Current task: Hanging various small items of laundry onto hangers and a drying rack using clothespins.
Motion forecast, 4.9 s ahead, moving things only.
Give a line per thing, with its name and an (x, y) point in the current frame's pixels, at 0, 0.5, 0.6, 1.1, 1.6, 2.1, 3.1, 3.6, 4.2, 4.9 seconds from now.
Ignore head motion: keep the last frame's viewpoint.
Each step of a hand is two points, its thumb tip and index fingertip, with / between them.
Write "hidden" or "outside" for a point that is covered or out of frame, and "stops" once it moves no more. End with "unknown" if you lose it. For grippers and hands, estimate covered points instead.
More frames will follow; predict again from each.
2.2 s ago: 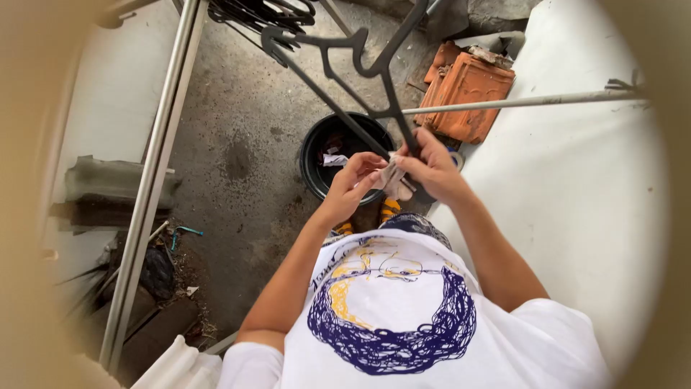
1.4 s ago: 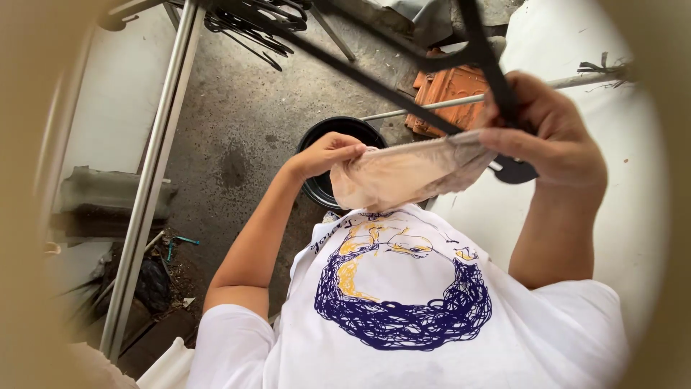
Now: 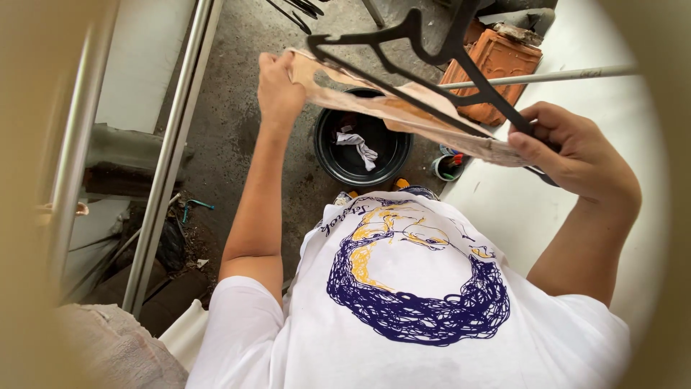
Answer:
black plastic hanger: (437, 65) (427, 80) (448, 56) (430, 89) (375, 76) (394, 94) (379, 52) (388, 32) (318, 36) (291, 48)
peach underwear: (399, 111) (393, 143) (402, 145) (386, 131) (369, 143) (379, 135) (301, 151) (298, 174) (306, 145) (299, 149)
left hand: (297, 84)/(294, 61) (274, 59)/(284, 60) (277, 71)/(282, 69) (255, 79)/(246, 37) (275, 106)/(261, 63) (307, 114)/(292, 67) (278, 135)/(274, 127) (270, 124)/(256, 113) (247, 120)/(232, 109) (217, 134)/(211, 135)
right hand: (516, 142)/(513, 135) (517, 151)/(514, 139) (533, 138)/(530, 135) (516, 150)/(509, 143) (459, 135)/(456, 128) (488, 147)/(482, 132) (471, 63)/outside (339, 168)/(343, 141) (382, 106)/(379, 99) (402, 96)/(405, 87)

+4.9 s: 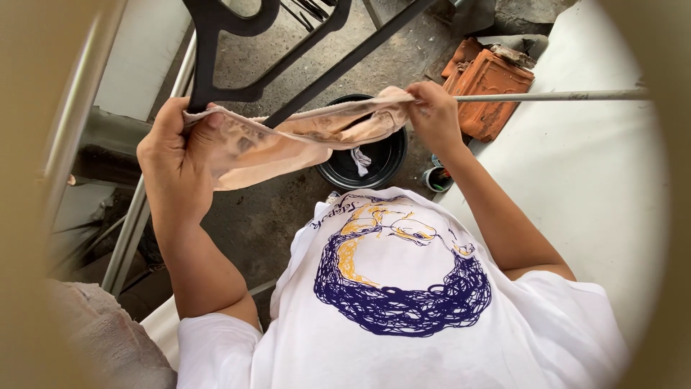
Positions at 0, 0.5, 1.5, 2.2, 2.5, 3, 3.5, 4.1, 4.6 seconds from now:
black plastic hanger: (297, 38) (310, 50) (292, 79) (324, 85) (313, 79) (332, 78) (374, 38) (396, 30) (405, 34)
peach underwear: (297, 140) (310, 160) (313, 135) (325, 130) (314, 127) (326, 133) (330, 106) (351, 104) (348, 118)
left hand: (217, 113)/(211, 114) (209, 131)/(201, 118) (202, 136)/(194, 119) (234, 127)/(233, 108) (223, 127)/(219, 107) (247, 112)/(236, 95) (205, 80)/(172, 62) (252, 65)/(239, 63) (201, 71)/(213, 69)
right hand: (403, 102)/(406, 93) (419, 132)/(410, 115) (442, 55)/(431, 49) (410, 49)/outside (413, 86)/(404, 65) (403, 88)/(408, 82) (446, 53)/(452, 60) (462, 61)/(469, 70) (471, 65)/(472, 70)

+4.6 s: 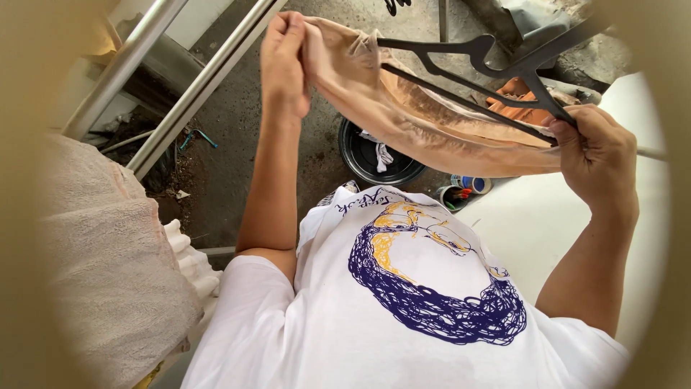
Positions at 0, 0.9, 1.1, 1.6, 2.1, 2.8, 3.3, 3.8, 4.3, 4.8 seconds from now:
black plastic hanger: (507, 70) (512, 73) (525, 77) (529, 57) (500, 48) outside outside outside outside outside
peach underwear: (421, 124) (438, 125) (445, 134) (448, 125) (440, 116) (421, 116) (385, 65) outside outside outside
left hand: (295, 20)/(307, 23) (345, 36)/(333, 15) (335, 43)/(338, 40) (345, 65)/(331, 21) (317, 35)/(324, 17) (272, 34)/outside outside (231, 4)/outside (260, 19)/outside outside
right hand: (558, 123)/(553, 128) (573, 130)/(567, 136) (597, 128)/(586, 125) (612, 115)/(602, 128) (584, 95)/(580, 110) (554, 53)/(542, 59) outside outside outside outside

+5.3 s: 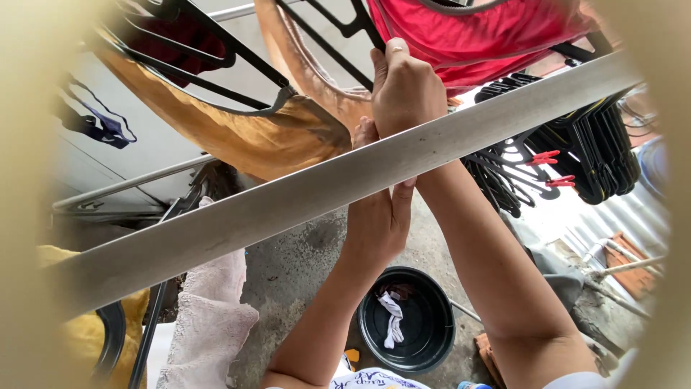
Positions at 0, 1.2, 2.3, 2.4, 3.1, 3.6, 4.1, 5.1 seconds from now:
peach underwear: (318, 86) (400, 130) hidden hidden hidden hidden hidden hidden
black plastic hanger: hidden hidden (551, 160) (546, 160) (543, 155) (557, 149) (563, 204) outside
left hand: (410, 172)/(381, 127) (499, 273)/(488, 217) (546, 205)/(543, 173) (548, 203)/(543, 172) (551, 201)/(544, 173) (543, 203)/(538, 175) (543, 212)/(542, 180) (476, 344)/(489, 314)
right hand: (375, 49)/(390, 63) (522, 189)/(518, 182) (561, 187)/(580, 183) (562, 187)/(577, 183) (572, 195)/(581, 193) (582, 188)/(584, 179) (599, 255)/(606, 253) outside

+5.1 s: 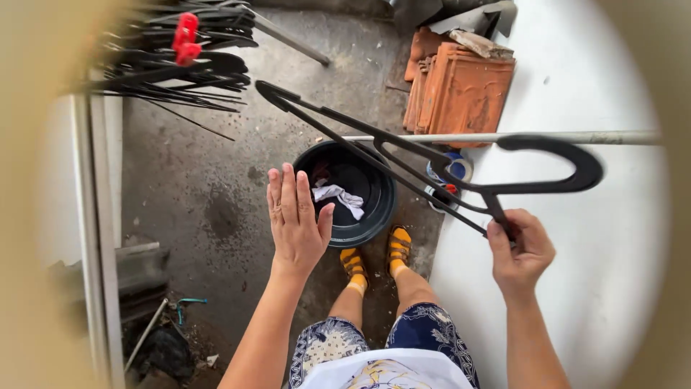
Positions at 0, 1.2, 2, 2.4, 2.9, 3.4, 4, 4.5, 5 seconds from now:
black plastic hanger: (432, 168) (397, 221) (385, 204) (393, 204) (400, 198) (396, 220) (414, 233) (438, 221) (481, 233)
brown underwear: (321, 173) (321, 173) (326, 173) (361, 177) (416, 197) (453, 219) (525, 281) (509, 266) (478, 289)
left hand: (330, 203)/(300, 174) (349, 220)/(342, 202) (330, 185)/(329, 177) (361, 209)/(360, 206) (416, 248)/(419, 241) (403, 254)/(407, 249) (384, 253)/(378, 250) (392, 278)/(418, 258) (441, 306)/(423, 301)
right hand: (492, 224)/(502, 217) (428, 255)/(430, 254) (423, 241)/(424, 238) (426, 237)/(429, 226) (418, 255)/(419, 225) (457, 260)/(445, 248) (496, 266)/(492, 254) (513, 239)/(496, 236) (506, 234)/(483, 238)

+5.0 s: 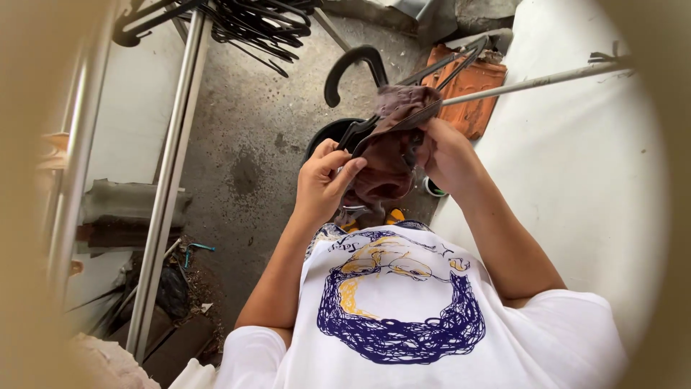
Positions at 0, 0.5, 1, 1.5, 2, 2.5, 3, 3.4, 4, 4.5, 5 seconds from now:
black plastic hanger: (394, 86) (350, 61) (382, 58) (395, 74) (425, 106) (425, 115) (377, 99) (374, 132) (390, 172) (391, 169) (406, 192)
brown underwear: (391, 140) (388, 146) (417, 114) (417, 109) (392, 105) (380, 121) (364, 144) (302, 153) (316, 193) (338, 167) (381, 128)
left hand: (363, 163)/(351, 165) (350, 141)/(349, 138) (344, 132)/(314, 89) (359, 145)/(361, 117) (361, 143)/(364, 127) (343, 135)/(354, 127) (294, 116)/(307, 115) (285, 126)/(298, 126) (309, 155)/(322, 158) (315, 148)/(317, 142) (322, 216)/(353, 159)
right hand: (424, 116)/(405, 118) (397, 163)/(381, 142) (449, 115)/(415, 103) (444, 107)/(404, 90) (429, 102)/(399, 102) (422, 116)/(380, 122) (446, 211)/(442, 189) (402, 74)/(393, 76) (373, 167)/(336, 175) (351, 133)/(343, 130) (390, 83)/(377, 84)

